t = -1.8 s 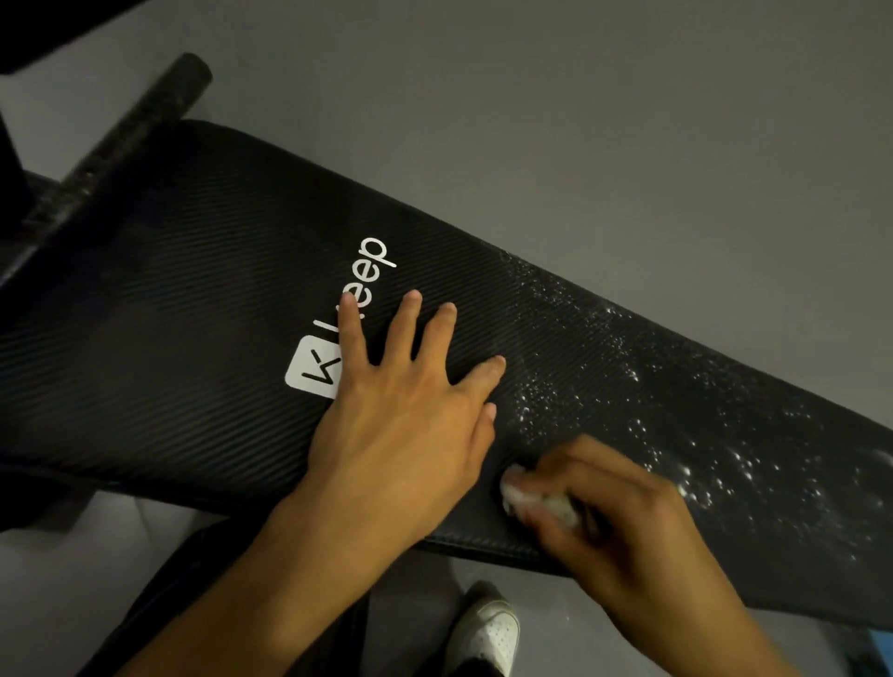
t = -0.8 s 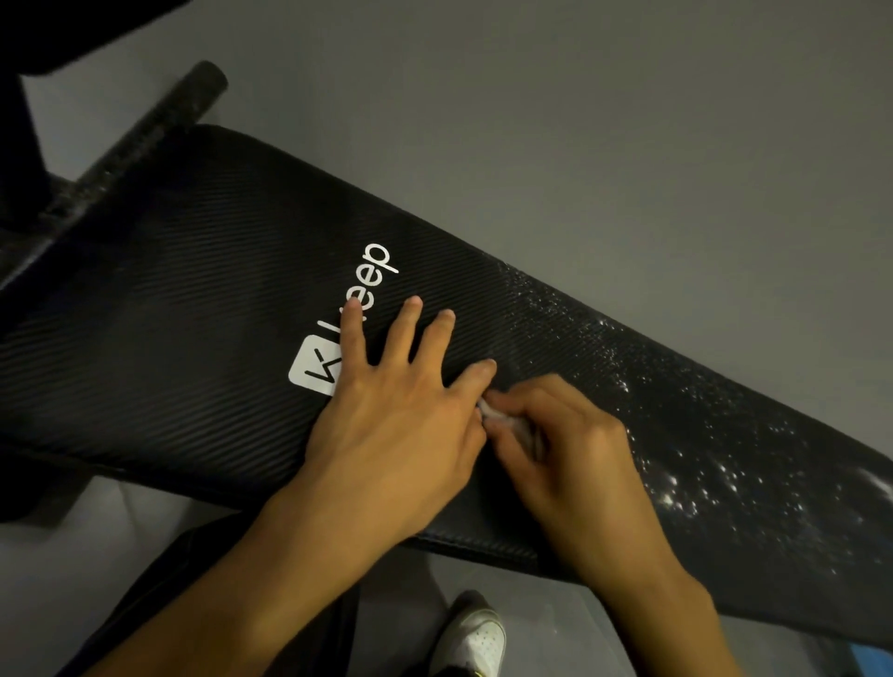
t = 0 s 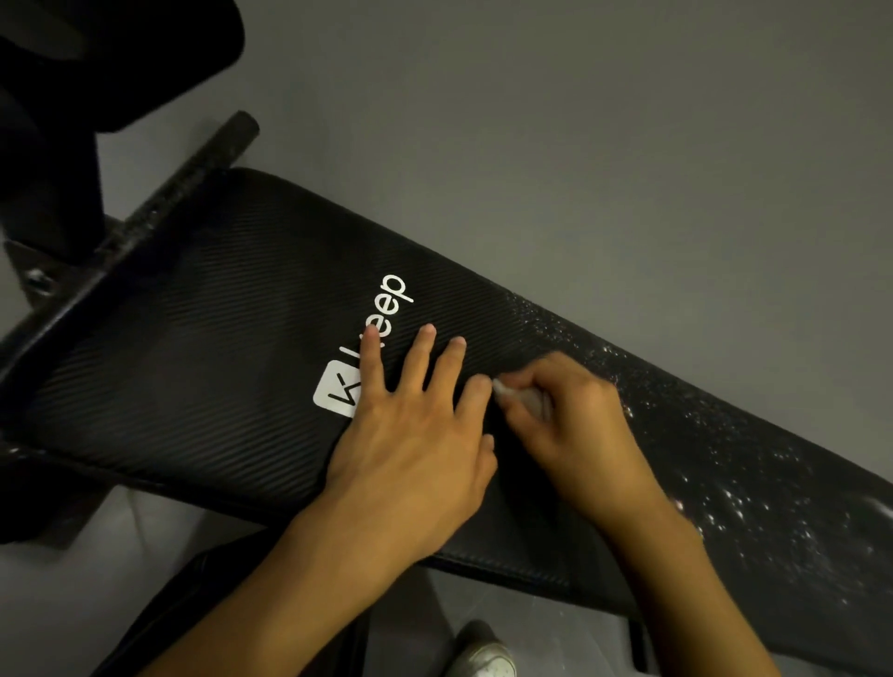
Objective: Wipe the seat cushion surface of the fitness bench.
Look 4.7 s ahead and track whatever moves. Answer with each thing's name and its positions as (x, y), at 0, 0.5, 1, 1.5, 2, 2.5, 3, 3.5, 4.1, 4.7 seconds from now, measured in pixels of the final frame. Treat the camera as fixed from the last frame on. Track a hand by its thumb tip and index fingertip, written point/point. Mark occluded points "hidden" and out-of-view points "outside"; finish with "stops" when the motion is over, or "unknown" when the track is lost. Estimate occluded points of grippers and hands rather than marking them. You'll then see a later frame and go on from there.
crumpled white wipe: (523, 398) (533, 365) (540, 305) (477, 280) (548, 307) (557, 312) (567, 323) (568, 344) (596, 525) (600, 533)
left hand: (483, 437)/(462, 391) (495, 418)/(485, 341) (514, 400)/(509, 330) (516, 400)/(505, 339) (512, 397)/(509, 330) (508, 401)/(501, 348) (529, 439)/(530, 364) (540, 425)/(537, 360) (544, 427)/(548, 370) (547, 431)/(553, 377)
right hand: (503, 393)/(499, 384) (512, 356)/(512, 353) (530, 294)/(535, 292) (464, 272)/(467, 276) (530, 300)/(533, 304) (540, 302)/(544, 305) (554, 314)/(555, 317) (555, 337)/(556, 337) (576, 531)/(565, 523) (584, 533)/(575, 527)

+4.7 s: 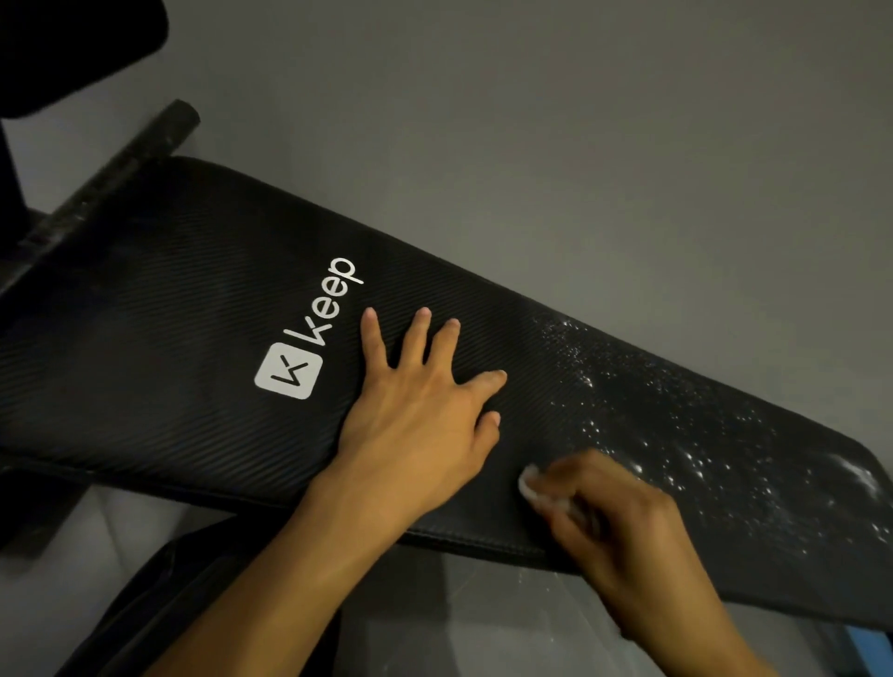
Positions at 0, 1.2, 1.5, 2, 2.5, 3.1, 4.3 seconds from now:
crumpled white wipe: (550, 496) (580, 479) (591, 494) (583, 424) (569, 363) (538, 309) (606, 507)
left hand: (499, 402)/(506, 351) (511, 414)/(516, 381) (542, 437)/(546, 383) (537, 401)/(535, 341) (536, 391)/(532, 336) (536, 394)/(514, 333) (577, 458)/(590, 413)
right hand: (533, 497)/(526, 493) (579, 486)/(561, 477) (579, 505)/(571, 504) (567, 426)/(553, 412) (552, 361)/(542, 353) (531, 308)/(529, 305) (602, 518)/(597, 522)

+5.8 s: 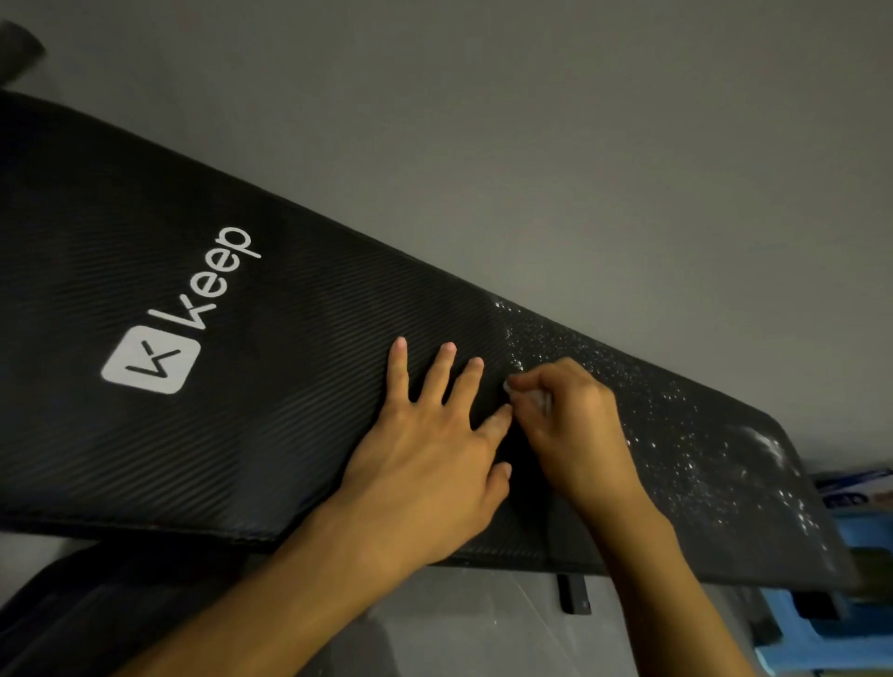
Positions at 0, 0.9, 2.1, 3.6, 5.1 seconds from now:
crumpled white wipe: (526, 394) (517, 365) (519, 302) (550, 459) (571, 474)
left hand: (513, 454)/(519, 383) (505, 457)/(498, 421) (502, 435)/(472, 355) (484, 430)/(474, 396) (535, 435)/(527, 396)
right hand: (514, 391)/(508, 381) (508, 361)/(502, 350) (511, 295)/(510, 294) (539, 463)/(536, 431) (566, 481)/(552, 464)

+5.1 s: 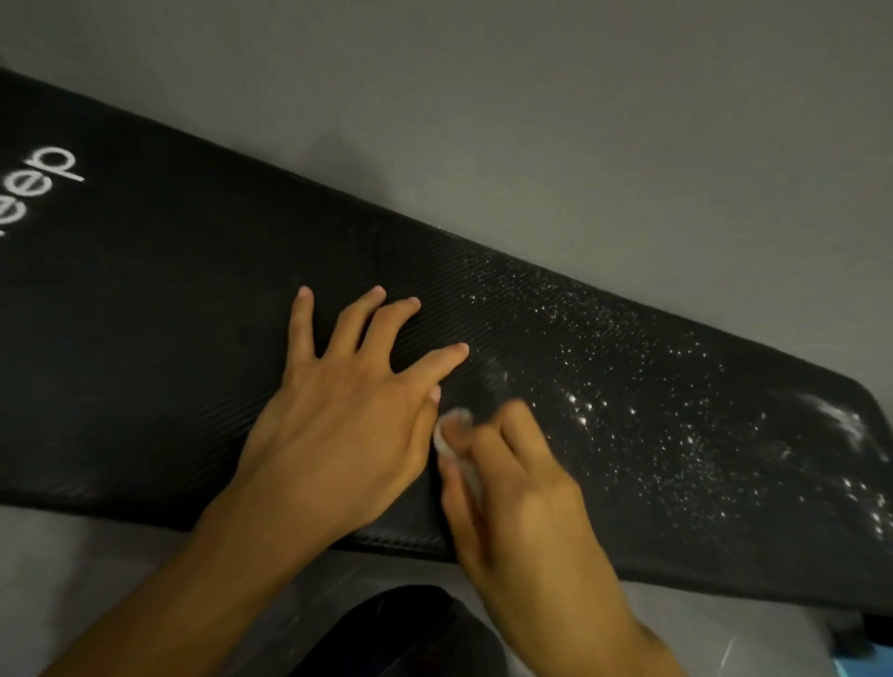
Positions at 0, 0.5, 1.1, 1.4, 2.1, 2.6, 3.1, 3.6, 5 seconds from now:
crumpled white wipe: (456, 441) (472, 401) (477, 267) (476, 279) (417, 285) (500, 451) (544, 418) (521, 411) (488, 317)
left hand: (428, 391)/(444, 344) (428, 386)/(442, 341) (429, 389)/(419, 333) (429, 388)/(419, 334) (425, 389)/(398, 336) (426, 385)/(410, 333) (475, 398)/(477, 336) (481, 410)/(478, 351) (479, 409)/(456, 352)
right hand: (443, 449)/(436, 427) (465, 401)/(462, 392) (480, 254)/(485, 259) (472, 269)/(473, 268) (415, 284)/(411, 274) (496, 460)/(492, 440) (540, 424)/(540, 413) (520, 423)/(518, 412) (484, 311)/(484, 307)

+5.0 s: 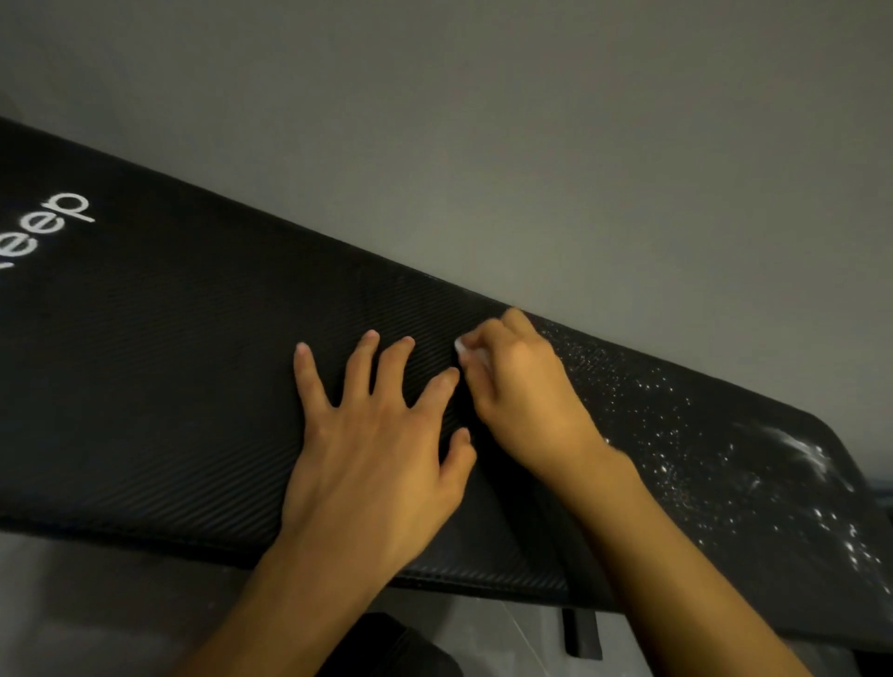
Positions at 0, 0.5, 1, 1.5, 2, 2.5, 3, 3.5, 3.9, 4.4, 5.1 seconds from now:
crumpled white wipe: (467, 350) (458, 335) (499, 459) (492, 473) (539, 468) (546, 489) (559, 491) (565, 454) (552, 448) (554, 396) (534, 361)
left hand: (459, 436)/(437, 384) (459, 436)/(434, 386) (453, 429)/(440, 383) (457, 432)/(447, 384) (465, 437)/(463, 390) (530, 444)/(536, 386) (529, 446)/(534, 386) (518, 450)/(527, 395) (510, 450)/(526, 393) (507, 451)/(506, 402) (509, 449)/(495, 405)
right hand: (463, 344)/(464, 342) (458, 329)/(463, 329) (493, 469)/(487, 462) (490, 482)/(486, 472) (536, 474)/(531, 466) (543, 495)/(537, 487) (550, 503)/(539, 487) (558, 453)/(553, 439) (544, 457)/(540, 444) (549, 389)/(549, 384) (531, 358)/(521, 349)

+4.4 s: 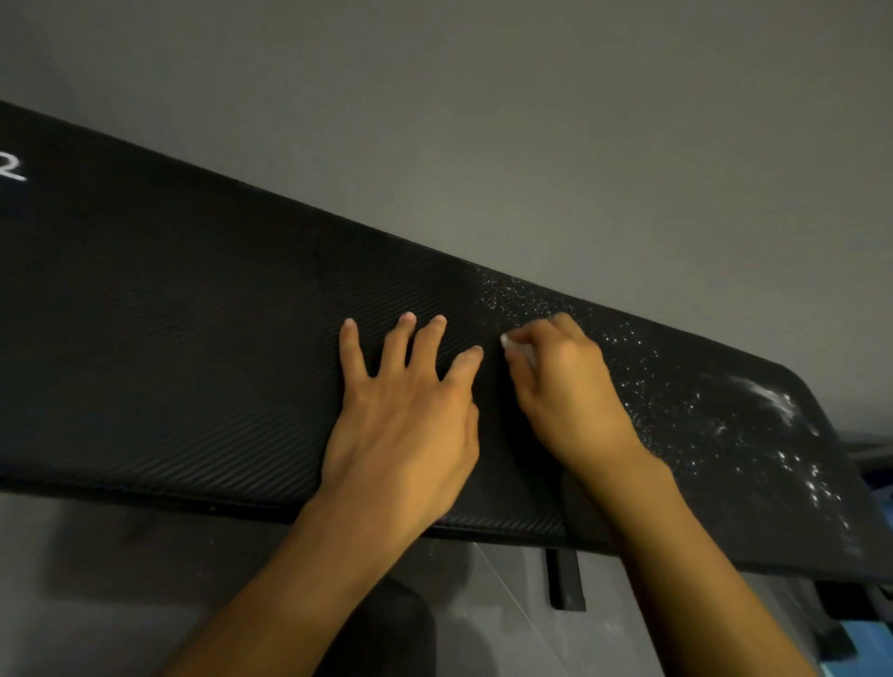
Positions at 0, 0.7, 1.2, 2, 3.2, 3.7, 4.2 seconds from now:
crumpled white wipe: (516, 348) (497, 315) (500, 288) (519, 463) (551, 377) (539, 387) (531, 351)
left hand: (465, 399)/(468, 355) (465, 397)/(457, 359) (466, 396)/(459, 362) (479, 402)/(518, 358) (518, 417)/(511, 371) (517, 413)/(502, 372) (519, 419)/(500, 376)
right hand: (510, 340)/(512, 337) (493, 311)/(484, 304) (493, 280)/(496, 285) (519, 475)/(506, 464) (552, 381)/(546, 377) (537, 385)/(531, 382) (531, 351)/(526, 349)

